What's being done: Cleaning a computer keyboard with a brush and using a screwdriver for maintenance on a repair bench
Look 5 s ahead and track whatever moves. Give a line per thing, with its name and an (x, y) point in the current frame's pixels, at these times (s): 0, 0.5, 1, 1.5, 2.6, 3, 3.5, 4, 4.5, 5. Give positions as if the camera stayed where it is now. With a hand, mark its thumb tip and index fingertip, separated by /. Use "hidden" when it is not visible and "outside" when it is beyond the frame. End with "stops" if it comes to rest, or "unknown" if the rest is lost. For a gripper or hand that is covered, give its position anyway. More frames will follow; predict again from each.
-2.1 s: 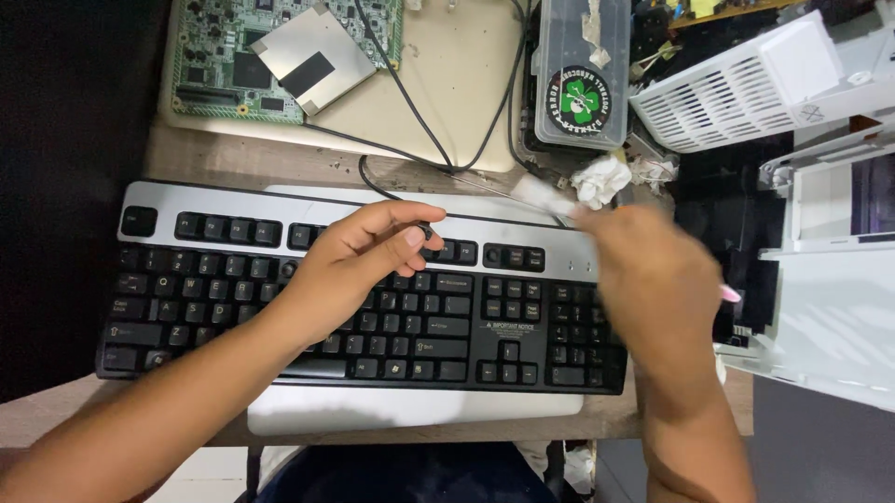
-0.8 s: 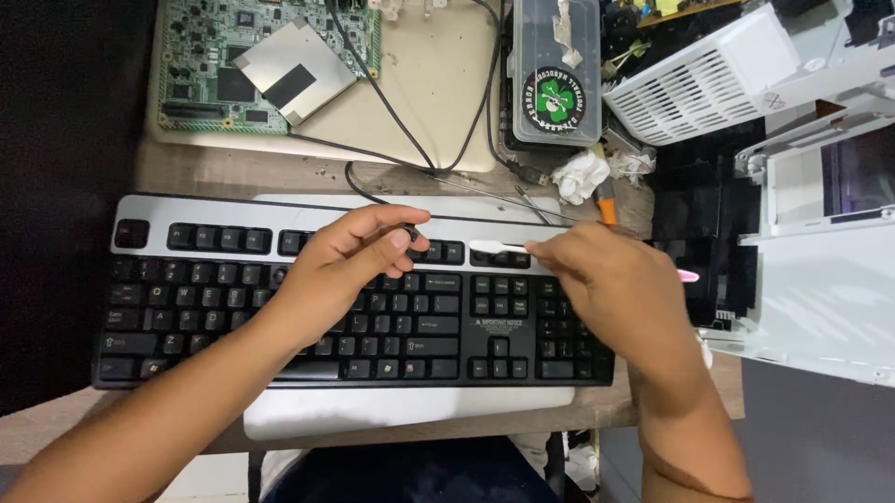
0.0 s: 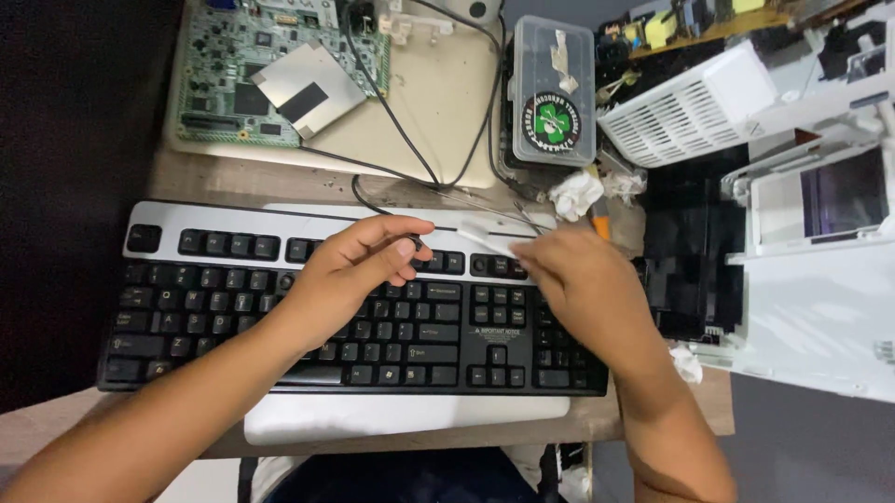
pink and white toothbrush: (552, 263) (531, 265) (531, 265) (553, 258) (545, 251) (565, 260) (567, 258) (564, 289) (554, 280) (549, 289)
right hand: (529, 256)/(518, 248) (548, 448)/(551, 391) (625, 366)/(642, 301) (577, 267)/(574, 260) (555, 263)/(546, 254) (579, 275)/(565, 265) (578, 276)/(580, 269) (578, 313)/(581, 305) (575, 316)/(569, 300) (560, 311)/(559, 304)

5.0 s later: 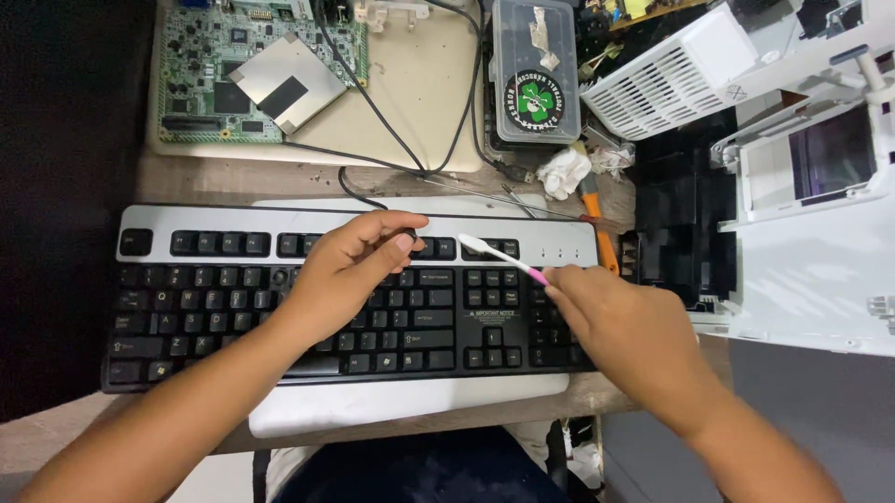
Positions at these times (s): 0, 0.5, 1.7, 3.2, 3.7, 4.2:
pink and white toothbrush: (540, 278) (558, 251) (545, 278) (525, 214) (494, 246) (484, 244)
black keycap: (410, 235) (412, 238) (413, 240) (400, 226) stops
left hand: (405, 243)/(421, 223) (407, 246)/(425, 228) (407, 244)/(424, 226) (388, 224)/(413, 212) (381, 213)/(404, 197) (400, 234)/(395, 212)
right hand: (555, 298)/(554, 291) (574, 269)/(566, 261) (555, 293)/(552, 291) (537, 224)/(537, 206) (517, 257)/(501, 239) (509, 257)/(494, 235)

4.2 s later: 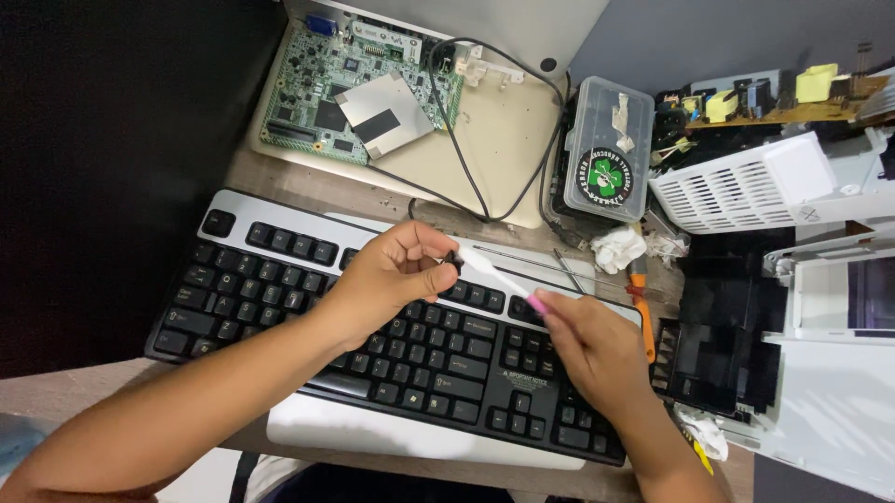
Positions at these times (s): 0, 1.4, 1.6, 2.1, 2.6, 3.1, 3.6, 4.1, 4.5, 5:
pink and white toothbrush: (537, 303) (547, 293) (548, 288) stops
black keycap: (453, 261) (465, 239) (467, 235) (464, 238) (464, 235) (463, 227) (464, 230) (468, 233) (472, 237) (465, 240)
left hand: (453, 274)/(453, 252) (458, 238)/(472, 227) (461, 245)/(472, 229) (453, 238)/(463, 223) (460, 243)/(466, 226) (460, 234)/(466, 219) (459, 236)/(468, 223) (464, 239)/(470, 214) (469, 252)/(477, 228) (460, 245)/(472, 235)
right hand: (552, 320)/(542, 295) (553, 309)/(540, 279) (554, 304)/(541, 275) (550, 296)/(536, 264) (557, 293)/(544, 261) (555, 291)/(542, 261) (560, 294)/(545, 265) (560, 295)/(545, 265) (561, 299)/(547, 268) (559, 299)/(549, 271)

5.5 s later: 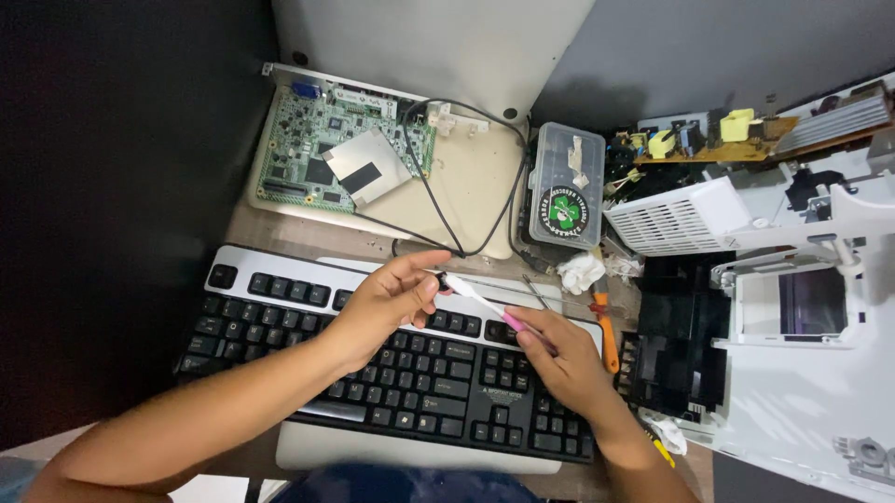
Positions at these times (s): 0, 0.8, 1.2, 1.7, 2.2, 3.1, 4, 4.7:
left hand: (433, 283)/(445, 260) (436, 287)/(447, 270) (439, 291)/(446, 268) (441, 293)/(444, 271) (437, 291)/(442, 272) (437, 288)/(441, 272) (435, 284)/(441, 266) (442, 297)/(447, 282)

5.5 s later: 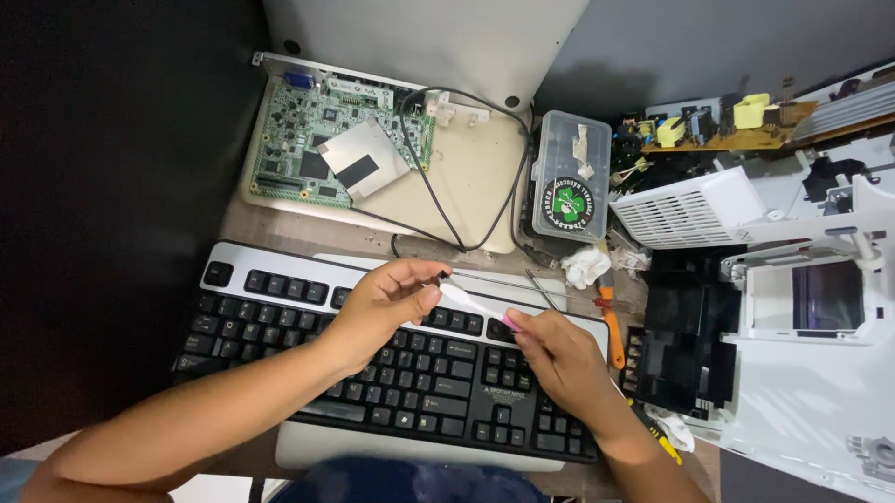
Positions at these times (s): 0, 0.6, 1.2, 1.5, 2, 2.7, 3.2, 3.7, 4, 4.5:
black keycap: (441, 279) (440, 279) (439, 281) (440, 280) (439, 280) (444, 293) (446, 306) (445, 291) stops
left hand: (438, 294)/(447, 273) (433, 290)/(441, 271) (440, 297)/(440, 275) (434, 290)/(443, 270) (439, 296)/(439, 272) (444, 307)/(445, 292) (449, 324)/(447, 307) (441, 306)/(442, 294) (437, 295)/(442, 280) (437, 293)/(448, 274)

